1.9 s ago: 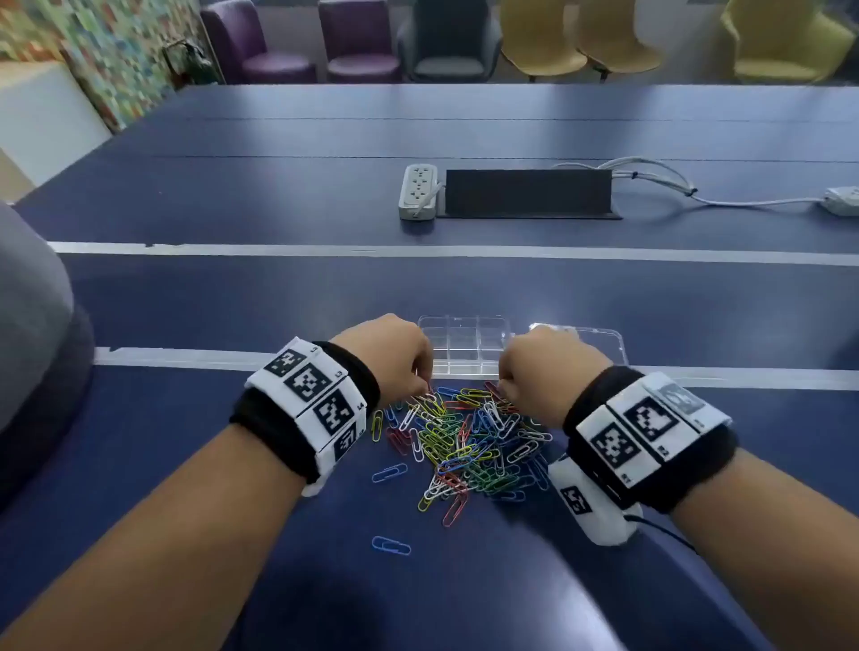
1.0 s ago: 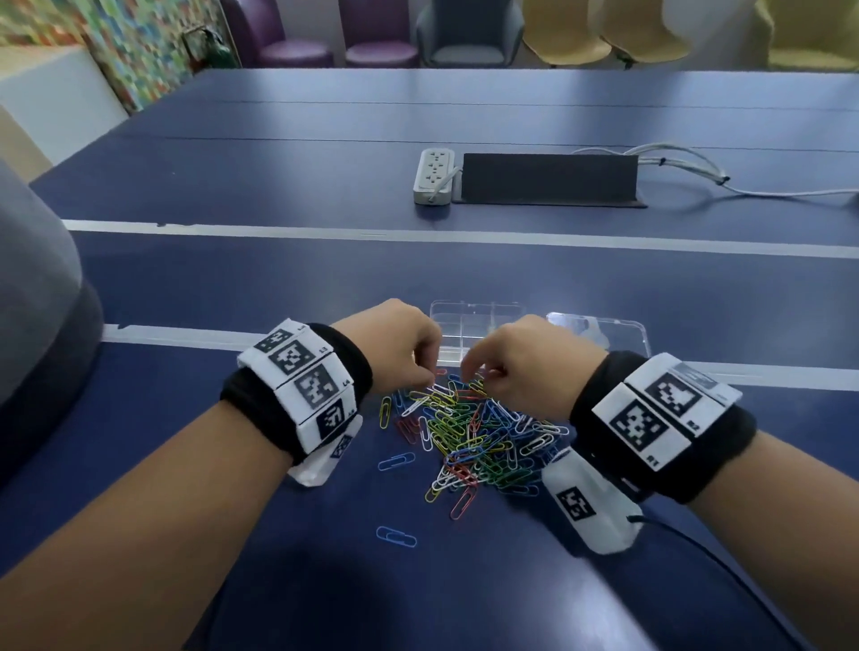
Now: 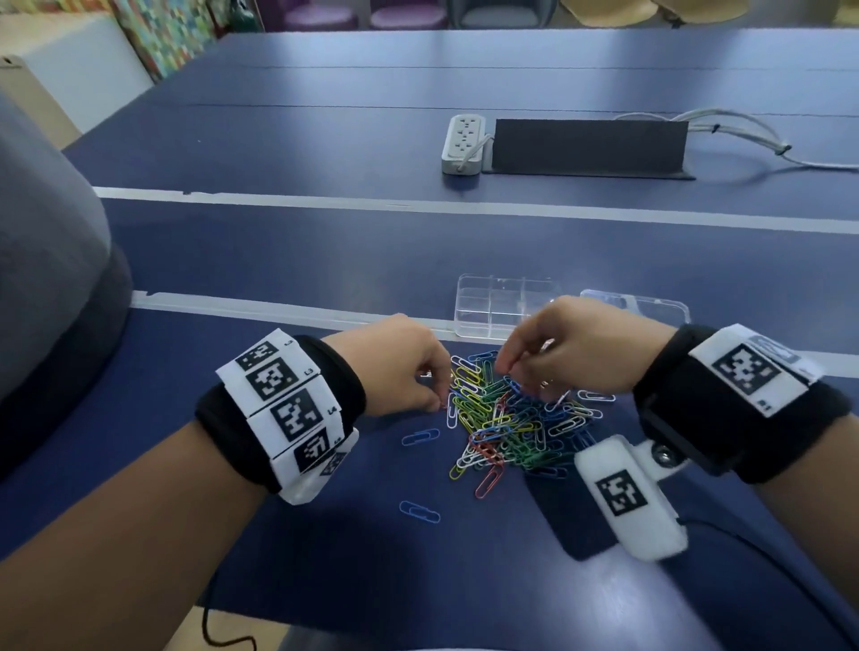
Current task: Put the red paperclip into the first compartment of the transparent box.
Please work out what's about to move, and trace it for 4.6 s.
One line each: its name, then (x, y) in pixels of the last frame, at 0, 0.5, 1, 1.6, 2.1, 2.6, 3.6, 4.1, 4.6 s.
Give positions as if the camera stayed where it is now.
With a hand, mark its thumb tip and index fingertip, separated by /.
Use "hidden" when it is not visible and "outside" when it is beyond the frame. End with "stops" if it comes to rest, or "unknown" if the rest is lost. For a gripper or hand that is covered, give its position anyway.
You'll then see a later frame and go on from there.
left hand: (445, 401)/(448, 397) (451, 363)/(469, 370) (476, 300)/(490, 293) (462, 296)/(476, 274) (490, 376)/(484, 373) (486, 419)/(486, 403) (471, 391)/(492, 385) (475, 407)/(477, 408) (483, 391)/(499, 393)
right hand: (516, 367)/(497, 378) (494, 398)/(470, 404) (501, 313)/(493, 319) (487, 278)/(466, 285) (548, 355)/(533, 364) (569, 372)/(541, 370) (560, 391)/(542, 404) (555, 388)/(555, 394) (553, 416)/(539, 420)

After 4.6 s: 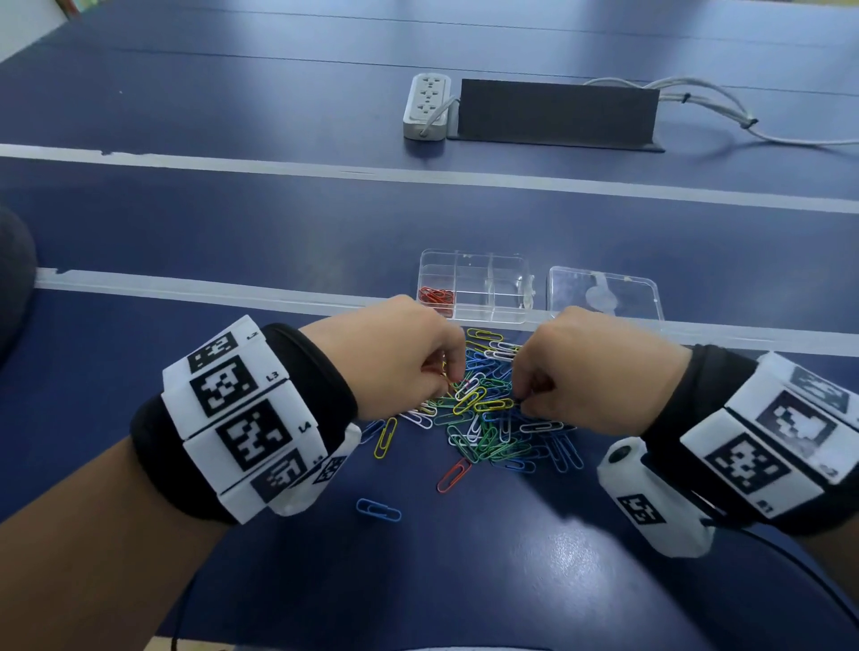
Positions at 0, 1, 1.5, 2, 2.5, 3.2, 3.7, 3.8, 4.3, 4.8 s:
red paperclip: (454, 475) (454, 475) (454, 475) (454, 475) (450, 482) (448, 468) (447, 459) (446, 458) (441, 445) hidden
left hand: (449, 375)/(466, 375) (427, 262)/(441, 251) (426, 266)/(456, 227) (440, 293)/(462, 275) (479, 458)/(466, 430) (452, 426)/(434, 432) (447, 453)/(433, 443) (441, 441)/(425, 443) (447, 440)/(419, 434) (440, 410)/(426, 417)
right hand: (522, 399)/(507, 403) (444, 264)/(430, 271) (471, 267)/(425, 262) (492, 335)/(464, 350) (518, 401)/(498, 391) (534, 396)/(533, 407) (515, 391)/(523, 392) (512, 385)/(520, 383) (522, 386)/(525, 395) (511, 393)/(533, 389)

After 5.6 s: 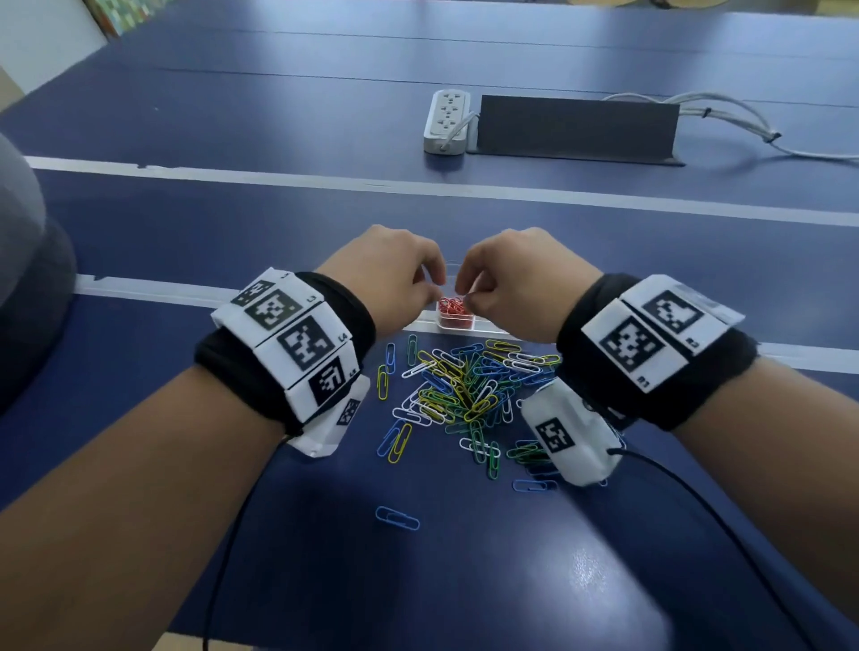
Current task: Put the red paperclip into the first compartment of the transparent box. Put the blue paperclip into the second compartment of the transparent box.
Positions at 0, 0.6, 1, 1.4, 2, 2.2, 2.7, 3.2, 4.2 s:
left hand: (442, 281)/(446, 278) (403, 362)/(396, 341) (396, 359)/(396, 353) (395, 355)/(402, 353) (431, 357)/(436, 381) (440, 382)/(453, 379) (447, 374)/(455, 364) (437, 373)/(432, 377) (502, 279)/(516, 278)
right hand: (466, 290)/(450, 295) (469, 343)/(465, 349) (477, 338)/(476, 345) (515, 339)/(497, 353) (512, 345)/(488, 353) (529, 339)/(498, 364) (520, 383)/(503, 387) (512, 360)/(495, 363) (539, 279)/(503, 271)

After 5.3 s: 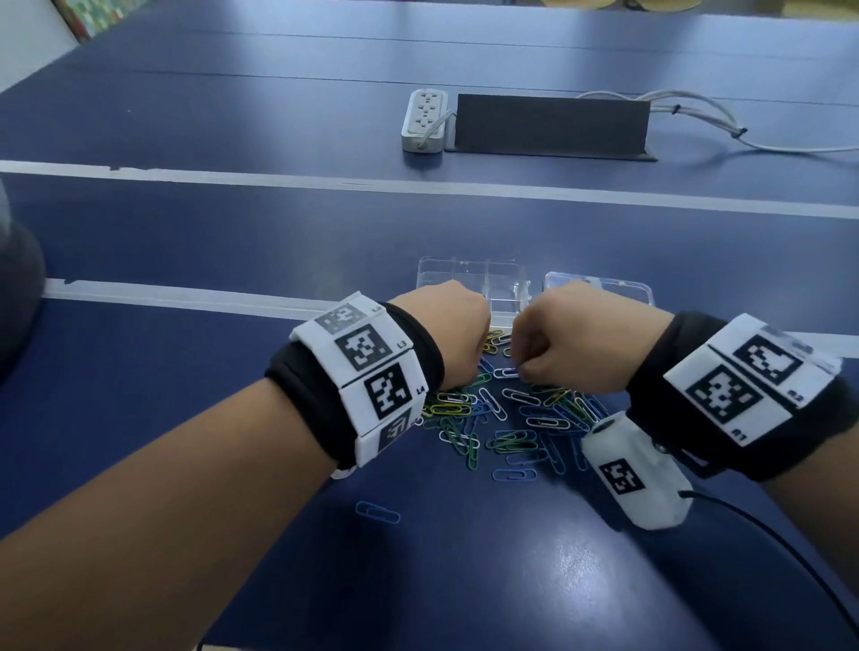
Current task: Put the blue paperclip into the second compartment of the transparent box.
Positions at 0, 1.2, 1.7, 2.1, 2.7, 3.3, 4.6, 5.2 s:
left hand: (479, 357)/(471, 365) (458, 360)/(448, 365) (474, 368)/(466, 349) (467, 356)/(452, 365) (463, 314)/(465, 331) (490, 383)/(487, 376) (470, 333)/(491, 341) (465, 277)/(492, 263)
right hand: (521, 361)/(508, 374) (490, 352)/(505, 360) (533, 327)/(514, 340) (524, 380)/(534, 375) (531, 366)/(542, 376) (527, 362)/(526, 370) (534, 377)/(536, 375) (508, 309)/(530, 311)

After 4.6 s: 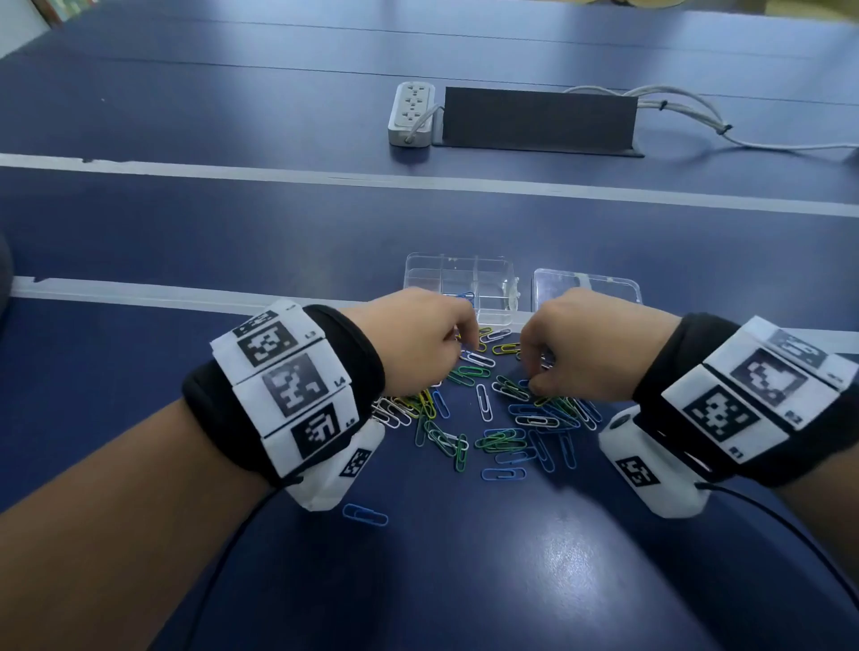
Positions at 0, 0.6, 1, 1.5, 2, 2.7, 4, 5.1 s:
left hand: (457, 331)/(478, 339) (453, 274)/(479, 260) (430, 276)/(456, 241) (422, 300)/(433, 297) (423, 349)/(422, 346) (376, 422)/(353, 413) (389, 515)/(386, 491) (485, 382)/(509, 386)
right hand: (522, 375)/(524, 373) (495, 307)/(517, 308) (447, 284)/(441, 278) (466, 253)/(426, 262) (476, 263)/(424, 267) (434, 396)/(423, 382) (537, 398)/(519, 415) (547, 393)/(523, 402)

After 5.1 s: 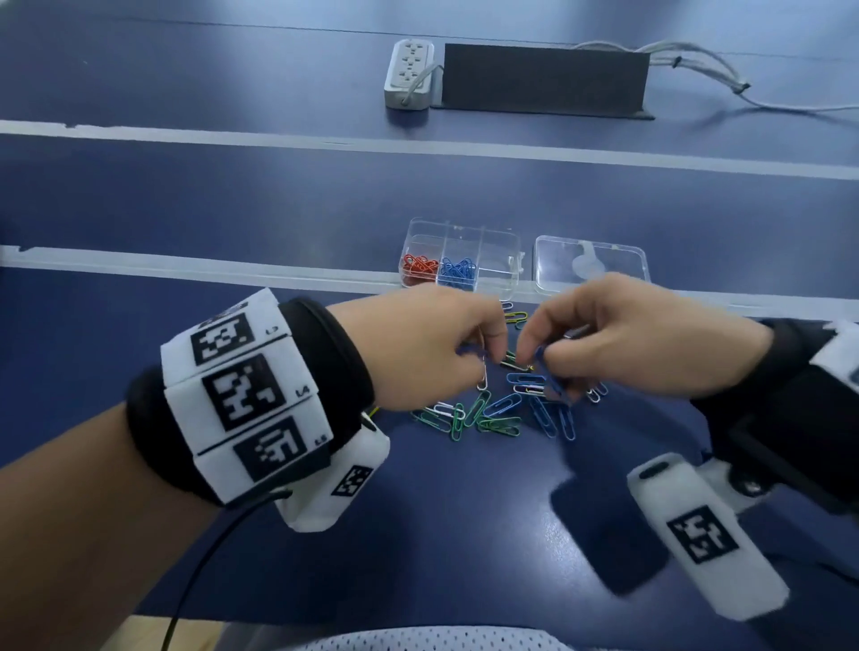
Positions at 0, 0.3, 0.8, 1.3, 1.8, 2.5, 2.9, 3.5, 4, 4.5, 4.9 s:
bunch of blue paperclips: hidden (511, 262) (461, 269) stops
left hand: (482, 351)/(508, 355) (457, 237)/(485, 227) (458, 237)/(471, 206) (460, 244)/(479, 232) (527, 390)/(503, 377) (517, 350)/(537, 349) (533, 356)/(522, 360) (523, 347)/(530, 358) (537, 360)/(539, 373) (563, 415)/(582, 390) (559, 380)/(561, 393)
right hand: (546, 362)/(521, 371) (512, 252)/(483, 262) (474, 236)/(457, 244) (497, 248)/(456, 265) (554, 372)/(548, 373) (574, 366)/(539, 373) (553, 378)/(532, 373) (597, 438)/(567, 449) (590, 452)/(560, 456) (596, 366)/(590, 369) (593, 378)/(578, 364)

